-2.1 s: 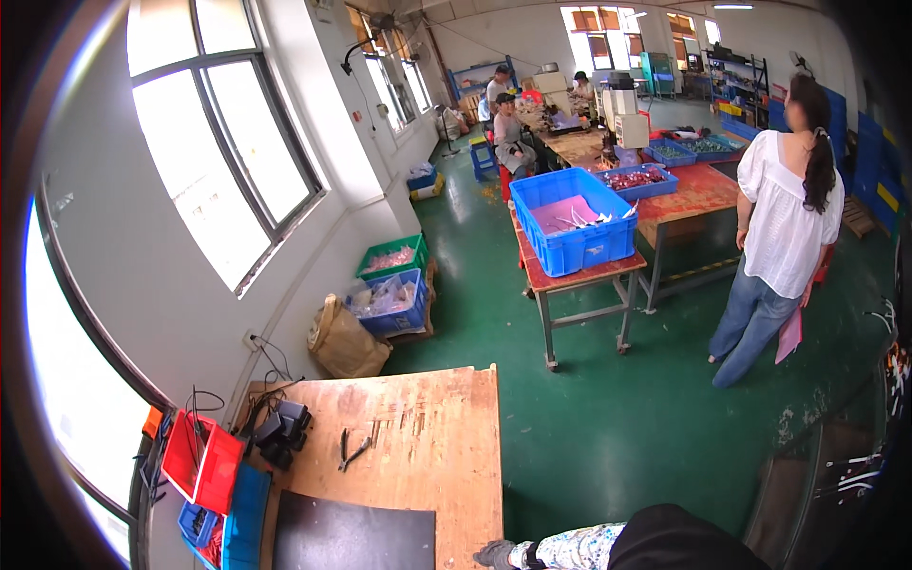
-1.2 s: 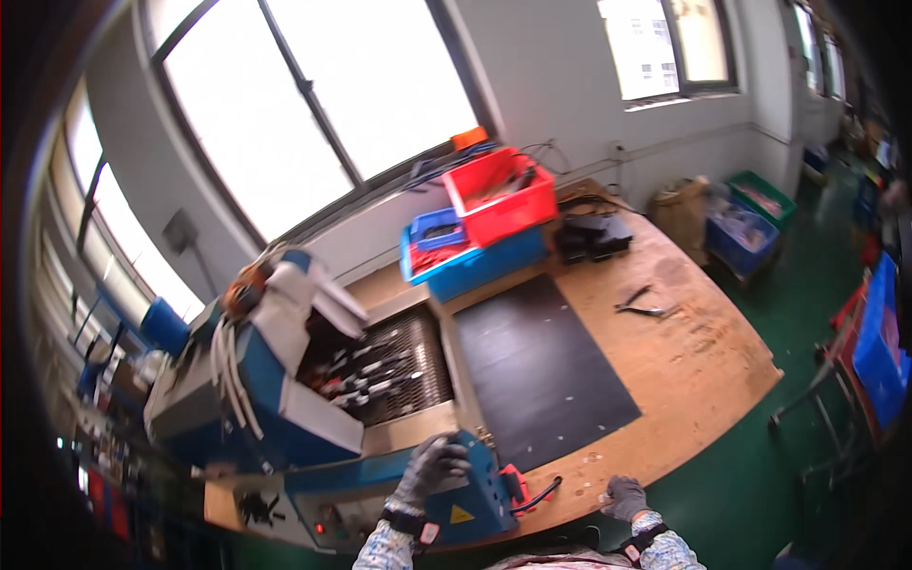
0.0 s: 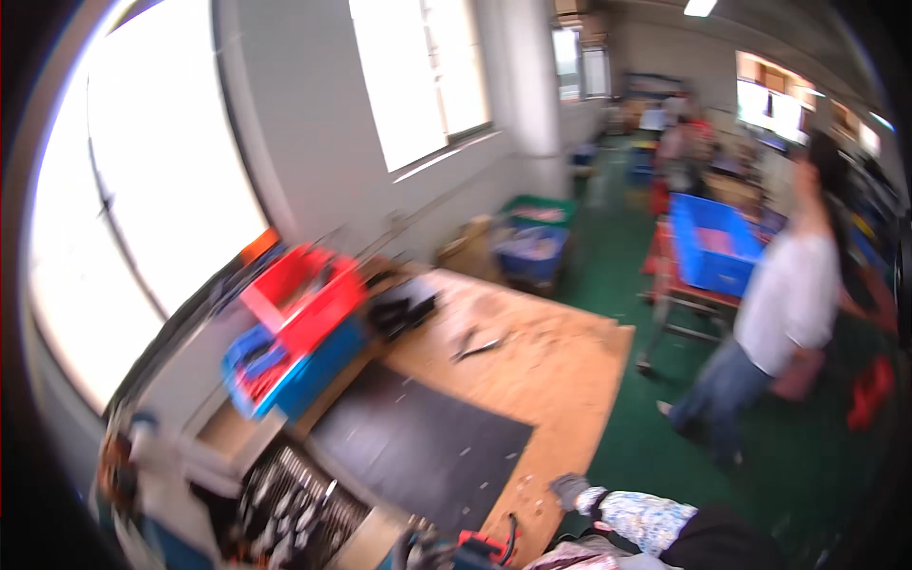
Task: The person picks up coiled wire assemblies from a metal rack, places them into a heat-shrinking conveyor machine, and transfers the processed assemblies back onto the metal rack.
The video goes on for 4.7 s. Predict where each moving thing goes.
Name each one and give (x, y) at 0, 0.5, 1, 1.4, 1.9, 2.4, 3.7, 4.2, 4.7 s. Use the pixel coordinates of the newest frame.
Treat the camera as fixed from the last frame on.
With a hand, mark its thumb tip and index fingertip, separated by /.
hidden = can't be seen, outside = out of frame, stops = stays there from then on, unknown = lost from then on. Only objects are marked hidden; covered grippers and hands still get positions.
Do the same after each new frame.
bunch of copper coils with white leads: (281, 527) (281, 527) (281, 527) (281, 527) (281, 527) (281, 527) (281, 527) (281, 527) (268, 508)
left hand: (416, 553)/(419, 529) (415, 543)/(409, 519) (380, 548)/(374, 528) (341, 554)/(338, 533) (345, 554)/(345, 532) (358, 554)/(350, 532) (353, 555)/(348, 535) outside outside/(310, 561)
right hand: (559, 500)/(552, 484) (558, 502)/(546, 489) (554, 501)/(542, 487) (554, 498)/(544, 488) (564, 507)/(552, 490) (559, 501)/(552, 492) (383, 504)/(382, 486) (337, 497)/(332, 502) (312, 465)/(306, 467)

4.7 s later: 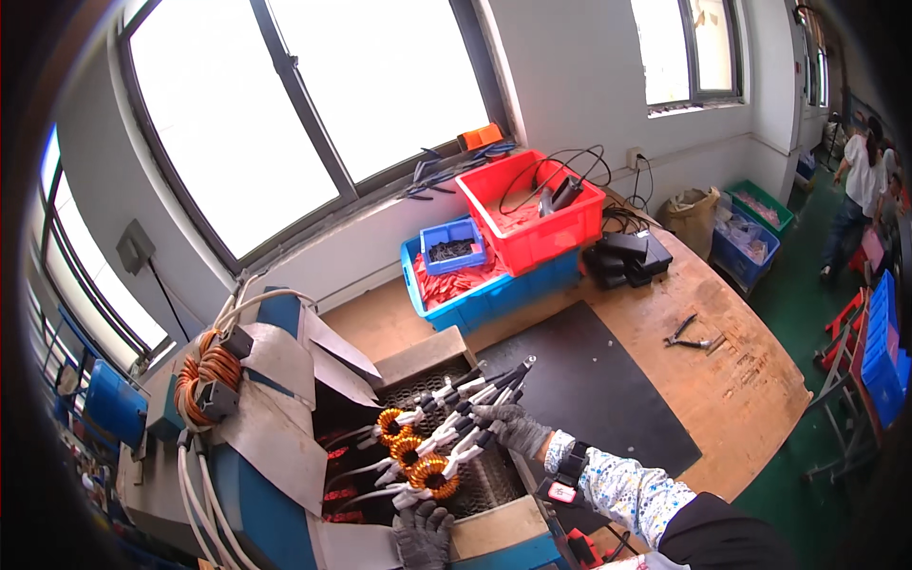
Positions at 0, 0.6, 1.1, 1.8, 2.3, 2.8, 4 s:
bunch of copper coils with white leads: (410, 453) (791, 517) hidden hidden hidden hidden hidden
left hand: (388, 519)/(413, 500) (428, 507)/(460, 498) (651, 558)/(658, 550) unknown

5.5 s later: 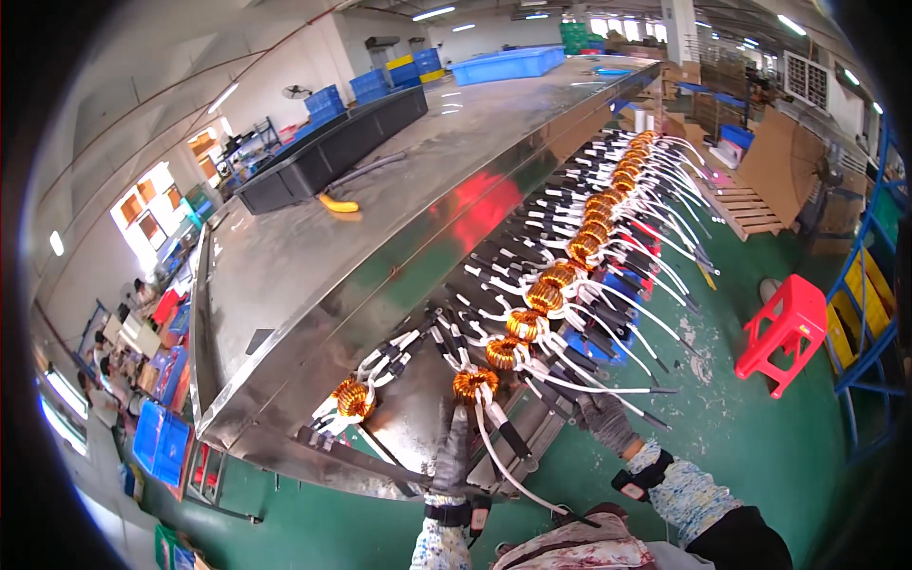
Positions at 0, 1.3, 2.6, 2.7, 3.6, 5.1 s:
bunch of copper coils with white leads: (503, 353) (507, 356) (499, 368) (498, 370) (578, 387) hidden
left hand: (457, 413)/(451, 396) (491, 390)/(478, 373) (496, 393)/(477, 376) (496, 394)/(476, 379) (572, 415)/(519, 382) unknown
right hand: (575, 399)/(574, 404) (529, 351)/(510, 307) (477, 343)/(476, 349) (470, 335)/(469, 345) (567, 332)/(556, 316) unknown

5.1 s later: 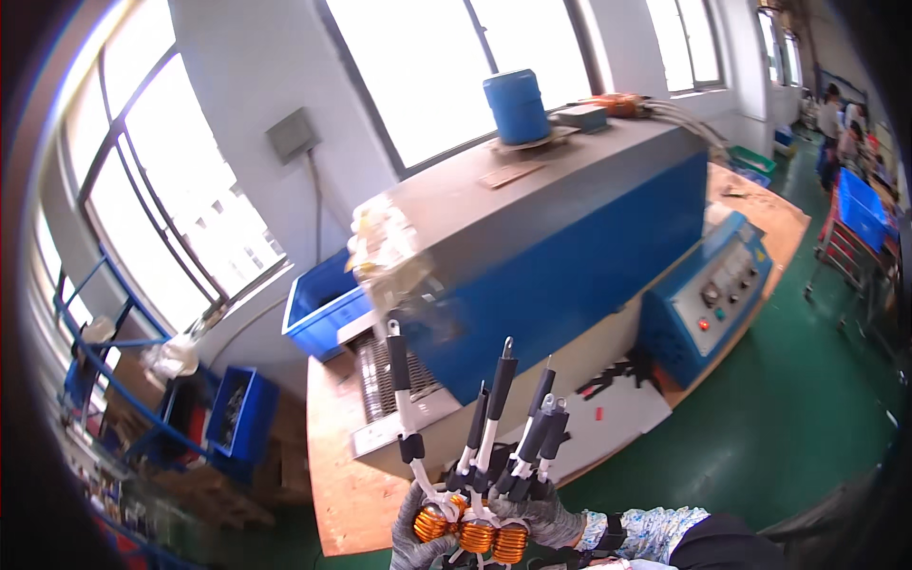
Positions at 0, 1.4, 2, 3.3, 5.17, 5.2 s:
bunch of copper coils with white leads: (475, 533) (415, 384) (419, 384) (457, 353) (442, 336) (442, 336)
left hand: (460, 540)/(422, 481) (396, 355)/(407, 343) (464, 322)/(473, 305) (335, 463)/(338, 453) (385, 452)/(387, 455) (389, 455)/(391, 459)
right hand: (496, 502)/(497, 482) (427, 359)/(420, 360) (422, 394)/(424, 375) (469, 345)/(468, 353) (542, 525)/(550, 520) (543, 530)/(551, 526)

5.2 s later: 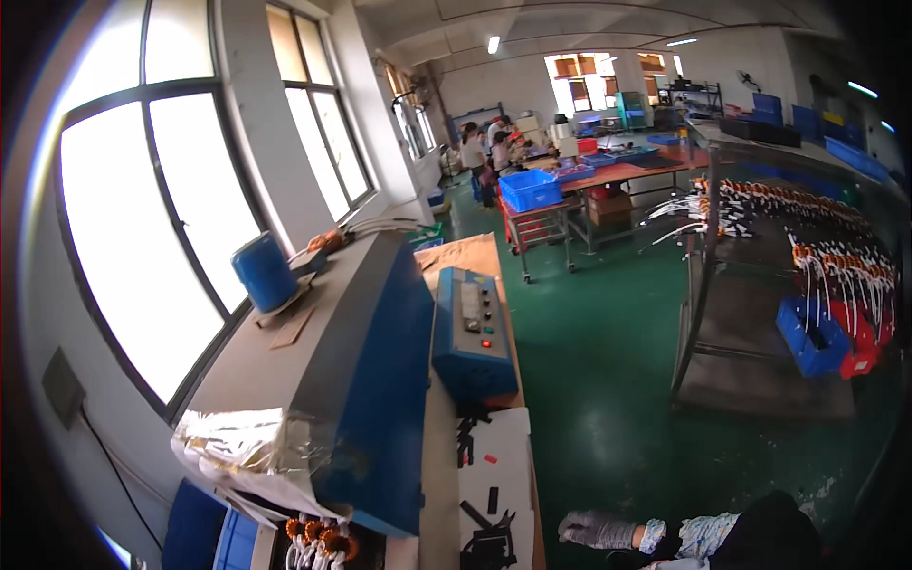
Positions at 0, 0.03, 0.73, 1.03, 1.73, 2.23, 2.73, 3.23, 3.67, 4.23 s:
bunch of copper coils with white leads: (808, 256) (808, 256) (808, 256) (808, 256) (808, 256) (787, 285) (795, 279) (801, 257) (782, 266) (696, 422)
left hand: outside outside (659, 495)/(652, 498) (727, 403)/(724, 406) (781, 271)/(781, 270) (778, 276)/(772, 271) (785, 282)/(780, 276) (797, 259)/(787, 243) (776, 260)/(767, 234) (673, 438)/(646, 408)
right hand: (567, 530)/(564, 526) (573, 530)/(571, 526) (714, 437)/(708, 439) (757, 396)/(749, 399) (818, 266)/(814, 274) (792, 278)/(791, 279) (796, 266)/(793, 266) (799, 248)/(795, 252) (791, 253)/(782, 249) (680, 397)/(674, 394)

